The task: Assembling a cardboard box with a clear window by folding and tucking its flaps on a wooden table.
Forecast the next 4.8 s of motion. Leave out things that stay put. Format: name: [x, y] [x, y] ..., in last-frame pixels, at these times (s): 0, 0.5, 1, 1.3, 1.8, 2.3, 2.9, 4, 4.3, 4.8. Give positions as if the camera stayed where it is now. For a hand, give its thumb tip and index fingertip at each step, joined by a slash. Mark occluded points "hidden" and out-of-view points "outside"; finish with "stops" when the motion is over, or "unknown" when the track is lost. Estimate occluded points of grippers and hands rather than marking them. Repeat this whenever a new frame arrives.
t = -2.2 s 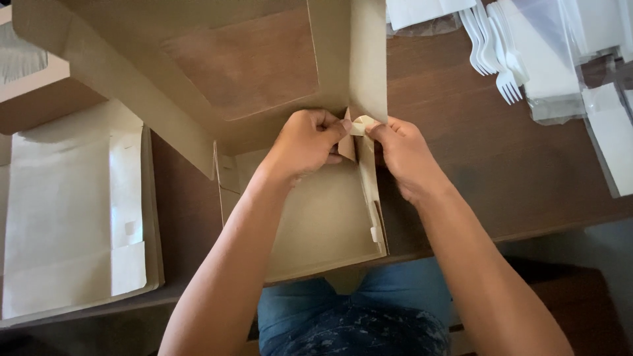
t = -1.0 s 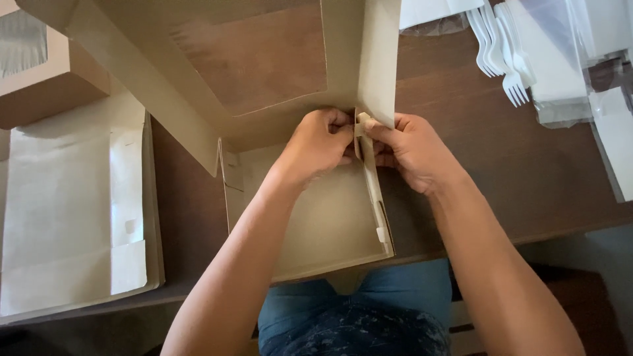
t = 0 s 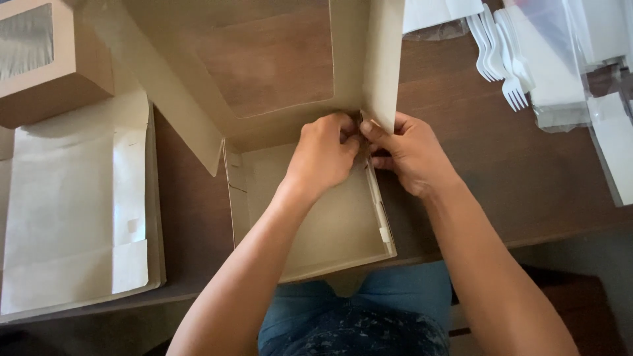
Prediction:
brown cardboard box with clear window: [282, 140] [287, 141] [305, 157] [309, 162] [322, 165] [329, 163] [333, 164] [304, 156] [290, 162] [289, 168]
left hand: [356, 141]/[354, 136] [344, 151]/[350, 157] [230, 226]/[183, 188] [249, 184]/[245, 149] [243, 191]/[249, 154] [260, 188]/[245, 154] [269, 188]/[251, 156] [224, 175]/[238, 166] [215, 156]/[220, 171] [216, 159]/[224, 173]
right hand: [359, 123]/[364, 129] [351, 138]/[368, 130] [375, 130]/[396, 147] [379, 128]/[382, 135] [373, 116]/[384, 128] [384, 126]/[386, 125] [373, 124]/[375, 123] [355, 136]/[365, 143] [331, 144]/[346, 119] [338, 154]/[353, 129]

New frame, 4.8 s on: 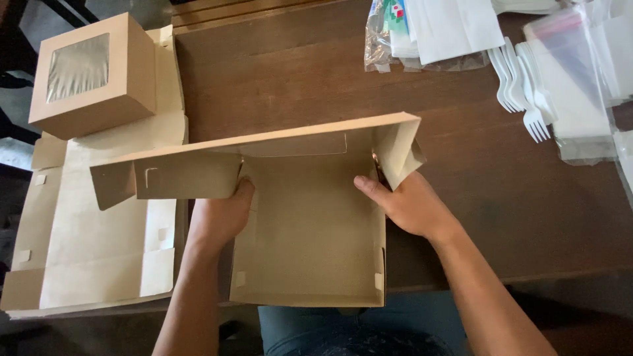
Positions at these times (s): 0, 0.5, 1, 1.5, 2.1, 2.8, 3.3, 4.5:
brown cardboard box with clear window: [309, 188] [308, 189] [309, 185] [308, 183] [295, 184] [271, 184] [279, 210] [276, 200]
left hand: [242, 176]/[248, 189] [241, 166]/[251, 182] [245, 175]/[243, 200] [246, 183]/[229, 214] [321, 296]/[299, 236] [380, 201]/[358, 170] [375, 223]/[353, 201] [343, 225]/[332, 217]
right hand: [356, 178]/[371, 153] [362, 181]/[367, 151] [366, 184]/[366, 159] [375, 187]/[376, 163] [361, 192]/[370, 179] [396, 192]/[410, 182] [414, 200]/[409, 193] [390, 220]/[373, 210]

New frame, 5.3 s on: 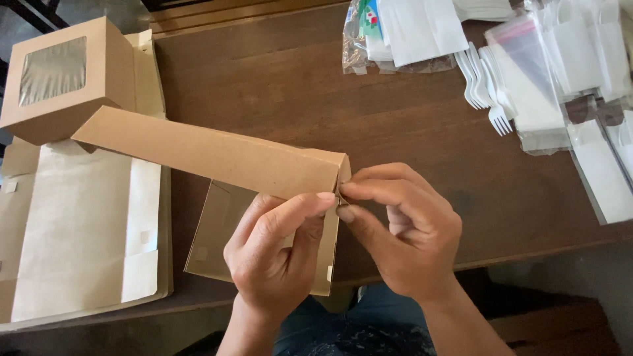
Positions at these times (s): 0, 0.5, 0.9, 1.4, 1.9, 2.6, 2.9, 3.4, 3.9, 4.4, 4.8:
brown cardboard box with clear window: [252, 183] [248, 190] [244, 181] [256, 209] [278, 224] [301, 207] [310, 202] [311, 200] [316, 196] [316, 195] [311, 192]
left hand: [316, 202]/[323, 198] [317, 206]/[331, 203] [323, 205]/[321, 193] [332, 219]/[329, 186] [223, 255]/[176, 217] [193, 233]/[194, 197] [204, 237]/[208, 200] [205, 226]/[204, 188] [209, 211]/[211, 174] [209, 260]/[202, 186] [230, 236]/[192, 172]
right hand: [343, 209]/[347, 191] [352, 202]/[346, 195] [345, 207]/[346, 194] [377, 169]/[372, 159] [386, 142]/[380, 134] [412, 94]/[406, 104] [407, 81]/[410, 103] [429, 80]/[429, 133] [436, 78]/[437, 138] [436, 86]/[443, 144] [398, 109]/[456, 66]

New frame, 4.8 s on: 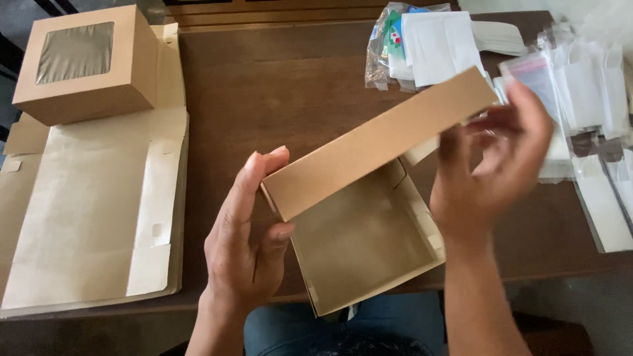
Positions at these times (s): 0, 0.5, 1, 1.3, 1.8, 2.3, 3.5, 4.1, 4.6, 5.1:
brown cardboard box with clear window: [364, 193] [365, 180] [365, 190] [378, 182] [372, 157] [371, 148] [367, 138] [325, 189] [314, 190] [341, 156]
left hand: [284, 229]/[253, 162] [294, 238]/[269, 202] [273, 228]/[266, 195] [283, 224]/[265, 193] [302, 216]/[275, 179] [301, 198]/[285, 193] [306, 197]/[287, 179] [285, 194]/[280, 190] [276, 193]/[268, 175] [274, 195]/[277, 184]
right hand: [449, 122]/[508, 88] [314, 228]/[312, 203] [301, 215]/[297, 199] [314, 209]/[303, 195] [324, 199]/[324, 193] [326, 186]/[318, 180] [299, 184]/[307, 176] [315, 139]/[358, 188] [303, 147]/[345, 192] [327, 180]/[330, 185]

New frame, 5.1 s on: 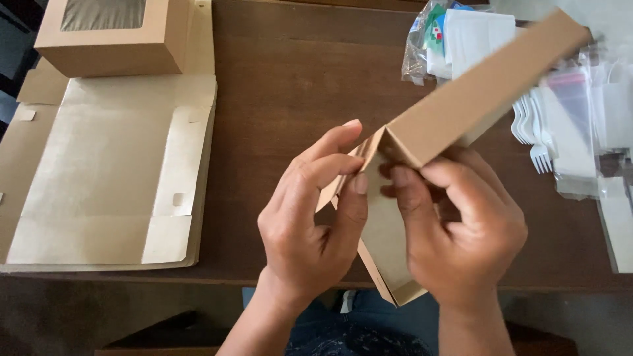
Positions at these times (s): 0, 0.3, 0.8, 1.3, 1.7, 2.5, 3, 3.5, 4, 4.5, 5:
brown cardboard box with clear window: [430, 143] [427, 150] [437, 155] [433, 155] [442, 158] [441, 160] [444, 162] [454, 164] [465, 172] [457, 170] [434, 174]
left hand: [354, 176]/[357, 165] [362, 177]/[366, 168] [367, 185]/[372, 173] [365, 184]/[370, 173] [373, 182]/[380, 174] [377, 178]/[386, 174] [381, 182]/[388, 174] [405, 194]/[395, 146] [388, 188]/[406, 152] [392, 194]/[371, 171] [353, 152]/[348, 150]
right hand: [404, 167]/[403, 174] [396, 171]/[389, 172] [399, 166]/[430, 171] [397, 165]/[426, 169] [399, 177]/[426, 172] [390, 176]/[402, 196] [424, 186]/[428, 175] [411, 179]/[408, 176] [418, 181]/[407, 177] [398, 189]/[385, 182] [534, 212]/[546, 211]

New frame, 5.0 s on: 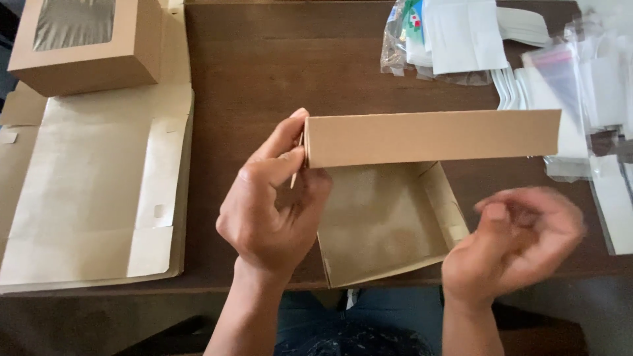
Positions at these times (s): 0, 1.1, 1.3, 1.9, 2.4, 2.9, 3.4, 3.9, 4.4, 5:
brown cardboard box with clear window: [391, 173] [396, 168] [396, 167] [388, 168] [390, 167] [389, 163] [384, 178] [356, 170] [346, 151] [342, 151]
left hand: [308, 156]/[301, 155] [294, 134]/[297, 134] [299, 129]/[297, 151] [290, 130]/[293, 155] [312, 168]/[292, 110] [308, 166]/[308, 116] [292, 190]/[279, 144] [310, 206]/[274, 165] [295, 173]/[270, 162] [282, 167]/[275, 169]
right hand: [502, 205]/[517, 201] [545, 120]/[537, 111] [548, 117]/[536, 124] [538, 126]/[526, 149] [491, 137]/[499, 100] [462, 175]/[464, 121] [462, 195]/[470, 144] [450, 223]/[433, 176] [418, 180]/[416, 165] [414, 174]/[405, 170]

